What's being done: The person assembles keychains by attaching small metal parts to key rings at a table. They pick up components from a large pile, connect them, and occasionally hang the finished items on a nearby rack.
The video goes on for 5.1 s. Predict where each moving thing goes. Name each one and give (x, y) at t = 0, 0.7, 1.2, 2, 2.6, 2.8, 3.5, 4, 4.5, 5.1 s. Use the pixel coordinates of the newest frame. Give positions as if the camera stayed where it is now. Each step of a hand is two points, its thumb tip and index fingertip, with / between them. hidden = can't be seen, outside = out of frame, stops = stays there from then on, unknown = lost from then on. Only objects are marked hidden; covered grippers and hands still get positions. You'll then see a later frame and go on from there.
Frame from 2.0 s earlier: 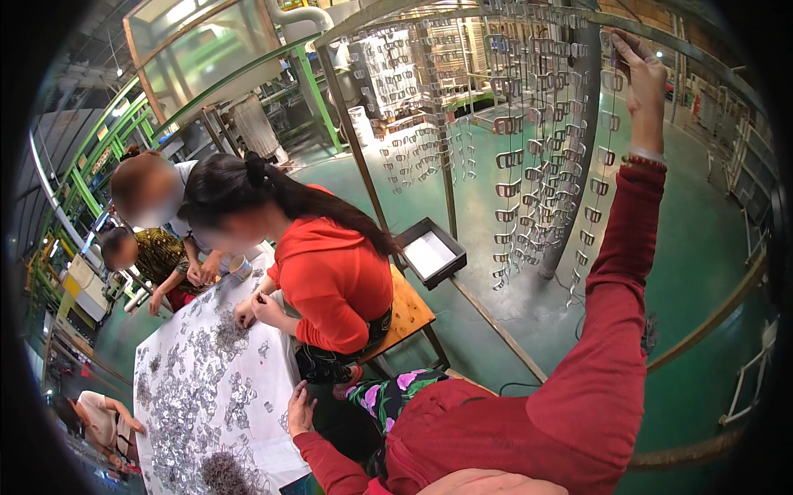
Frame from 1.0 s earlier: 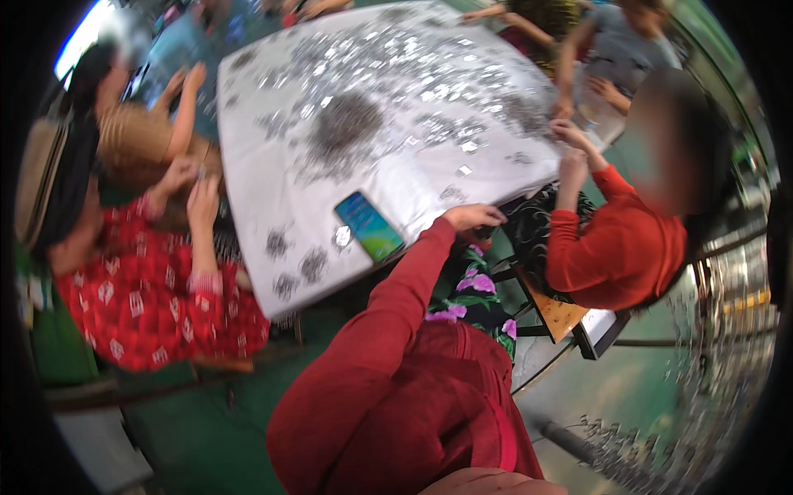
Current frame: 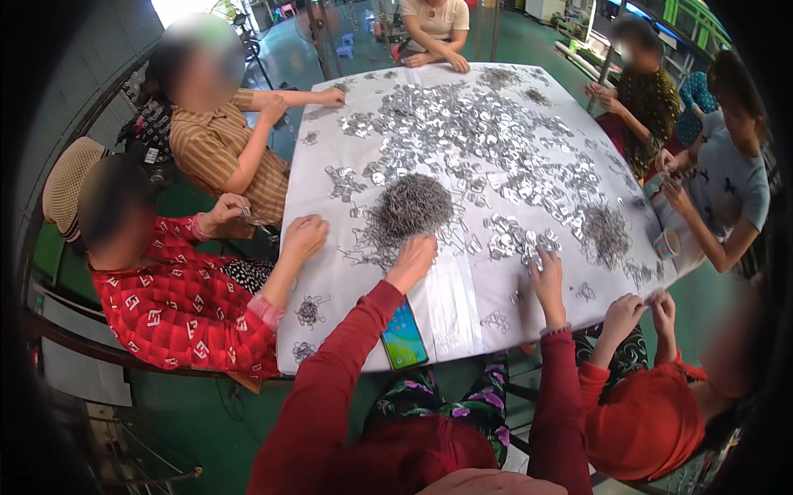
chain of metal buckles and wire hooks: hidden (530, 253) (491, 325) (475, 323) (488, 325) (489, 331) (508, 313) (517, 309) (502, 326) (494, 324)
silver metal buckle: hidden hidden hidden (515, 287) (513, 299) (513, 308) hidden hidden hidden hidden
left hand: (432, 252)/(428, 249) (471, 281)/(468, 279) (485, 326)/(484, 317) (467, 320)/(468, 315) (488, 324)/(486, 319) (490, 327)/(489, 321) (458, 256)/(456, 253) (481, 275)/(481, 274) (498, 325)/(497, 317) (492, 327)/(492, 322)
right hand: (531, 266)/(535, 255) (522, 257)/(525, 245) (493, 330)/(493, 320) (523, 294)/(516, 283) (511, 308)/(520, 291) (512, 316)/(514, 307) (517, 320)/(514, 308) (522, 320)/(526, 312) (504, 328)/(506, 322) (520, 274)/(528, 267)

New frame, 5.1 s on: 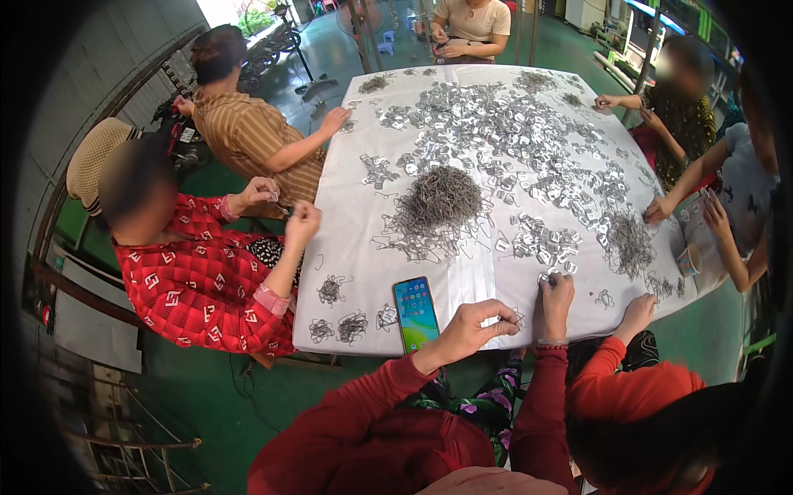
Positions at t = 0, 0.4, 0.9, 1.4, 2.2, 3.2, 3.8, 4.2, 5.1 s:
chain of metal buckles and wire hooks: (513, 325) (508, 341) (520, 353) (550, 355) (533, 377) (511, 377) (522, 377) (528, 366) (527, 371)
silver metal buckle: (549, 277) (539, 303) (541, 336) hidden hidden hidden hidden hidden hidden
silver metal buckle: hidden hidden hidden hidden hidden (548, 299) (538, 363) (537, 358) hidden
left hand: (511, 329)/(512, 324) (517, 339)/(518, 332) (522, 351)/(521, 342) (460, 253)/(458, 253) (531, 369)/(536, 364) (510, 371)/(512, 368) (523, 374)/(526, 368) (516, 365)/(522, 355) (522, 314)/(522, 306)
right hand: (545, 281)/(553, 275) (543, 305)/(546, 301) (544, 346)/(549, 335) (557, 361)/(561, 353) (535, 380)/(535, 375) (544, 307)/(545, 299) (537, 372)/(545, 363) (535, 367)/(540, 360) (541, 373)/(549, 366)

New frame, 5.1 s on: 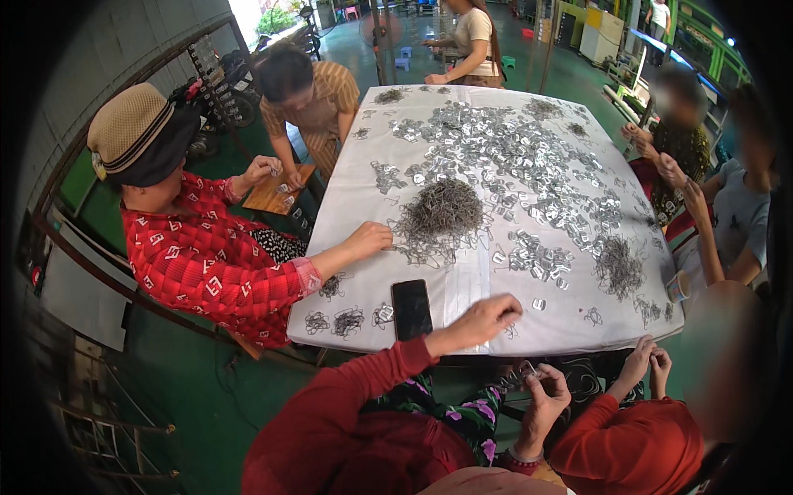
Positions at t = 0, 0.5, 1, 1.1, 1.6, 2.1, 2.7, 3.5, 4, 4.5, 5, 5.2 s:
chain of metal buckles and wire hooks: (517, 375) (522, 377) (512, 386) (511, 387) (509, 377) (517, 374) (505, 385) (510, 380) (497, 379) (508, 368) stops
silver metal buckle: (539, 304) (539, 304) (542, 305) (544, 299) (530, 366) hidden hidden hidden hidden hidden hidden hidden
silver metal buckle: hidden hidden hidden hidden hidden hidden hidden hidden (552, 279) (526, 357) hidden hidden
left hand: (515, 319)/(516, 312) (517, 373)/(520, 365) (508, 384)/(513, 379) (508, 388)/(513, 382) (515, 379)/(514, 371) (503, 308)/(507, 296) (506, 299)/(506, 294) (508, 381)/(513, 376) (500, 379)/(502, 374) (509, 369)/(510, 362) (492, 300)/(497, 291) (477, 247)/(479, 244)
right hand: (531, 378)/(539, 371) (521, 378)/(526, 378) (546, 310)/(546, 302) (546, 303)/(546, 295) (533, 375)/(538, 364) (524, 377)/(529, 369) (520, 386)/(526, 376) (543, 361)/(542, 353) (556, 280)/(555, 275) (528, 362)/(534, 354) (525, 370)/(530, 368) (523, 373)/(529, 369)

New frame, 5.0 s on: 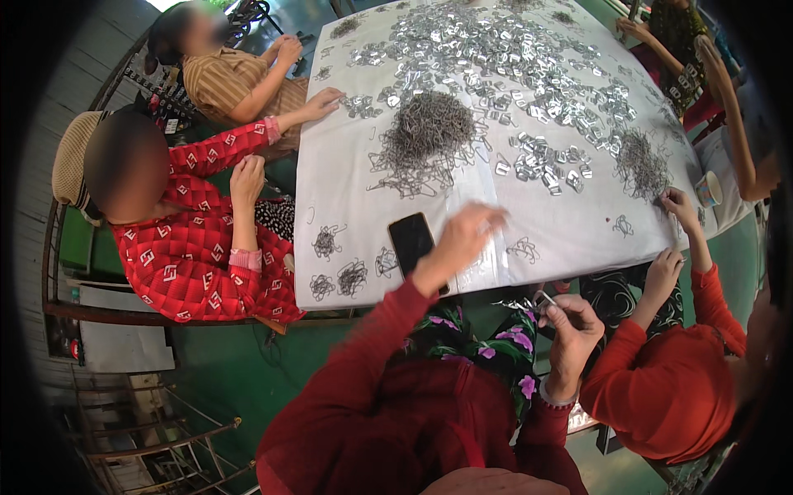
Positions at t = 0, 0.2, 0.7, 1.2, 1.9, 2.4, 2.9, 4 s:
chain of metal buckles and wire hooks: (530, 303) (532, 303) (528, 315) (531, 321) (511, 309) (537, 303) (535, 304) (524, 319)
silver metal buckle: hidden hidden hidden hidden hidden (552, 287) (554, 294) (565, 302)
left hand: (498, 225)/(500, 213) (471, 163)/(471, 159) (519, 242)/(520, 238) (535, 319)/(532, 310) (513, 309)/(515, 303) (535, 310)/(535, 301) (532, 308)/(531, 298) (449, 150)/(448, 144)
right hand: (547, 308)/(552, 304) (545, 311)/(552, 306) (545, 316)/(551, 313) (537, 323)/(541, 317) (551, 172)/(560, 153) (554, 298)/(556, 280) (555, 305)/(560, 291) (567, 310)/(571, 297)

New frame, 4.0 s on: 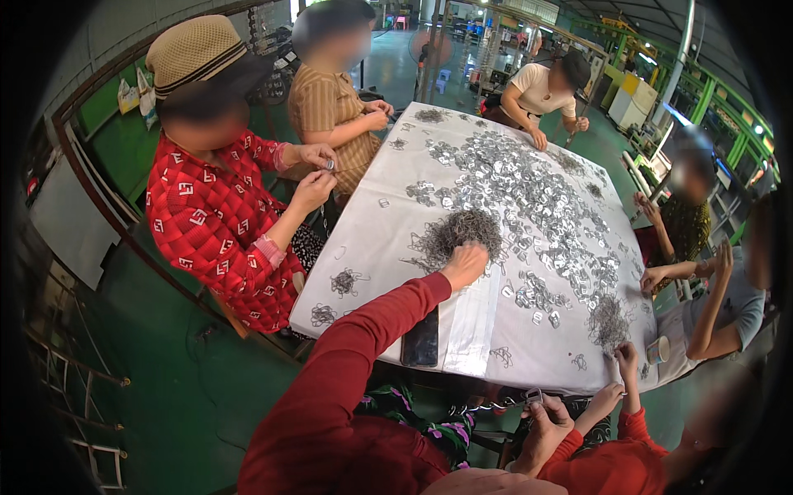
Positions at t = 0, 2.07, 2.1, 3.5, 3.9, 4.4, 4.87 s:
left hand: (476, 261)/(477, 256) (493, 396)/(496, 395) (493, 398)/(495, 397) (426, 285)/(423, 282) (456, 295)/(456, 294) (513, 399)/(514, 393) (498, 391)/(498, 386)
right hand: (533, 405)/(540, 396) (537, 350)/(532, 345) (540, 336)/(534, 330) (522, 401)/(526, 392) (521, 399)/(527, 392) (509, 407)/(515, 402) (542, 319)/(544, 317)

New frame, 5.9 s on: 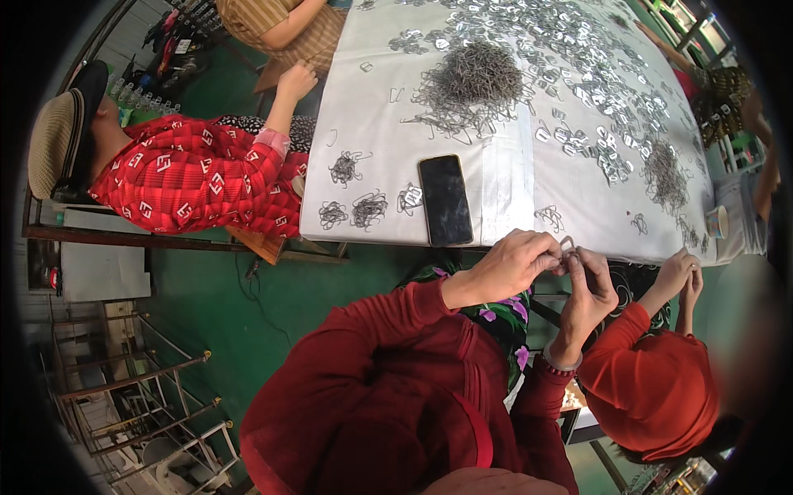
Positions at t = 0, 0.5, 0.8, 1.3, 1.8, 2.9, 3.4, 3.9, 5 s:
chain of metal buckles and wire hooks: (554, 257) (533, 259) (539, 261) (563, 259) (558, 263) (552, 278) (552, 284) (553, 265) (545, 257)
silver metal buckle: hidden hidden hidden hidden hidden (610, 181) (571, 185) (563, 239) hidden
left hand: (554, 263)/(553, 256) (456, 139)/(454, 138) (493, 153)/(494, 148) (565, 264)/(566, 252) (554, 264)/(556, 258) (550, 277)/(554, 274) (551, 283)/(554, 278) (548, 272)/(552, 265) (484, 139)/(483, 134)
right hand: (571, 261)/(576, 251) (571, 268)/(575, 258) (571, 268)/(578, 253) (569, 265)/(574, 257) (603, 195)/(605, 181) (604, 182)/(609, 171) (568, 186)/(575, 184) (567, 247)/(571, 236) (571, 267)/(576, 262)

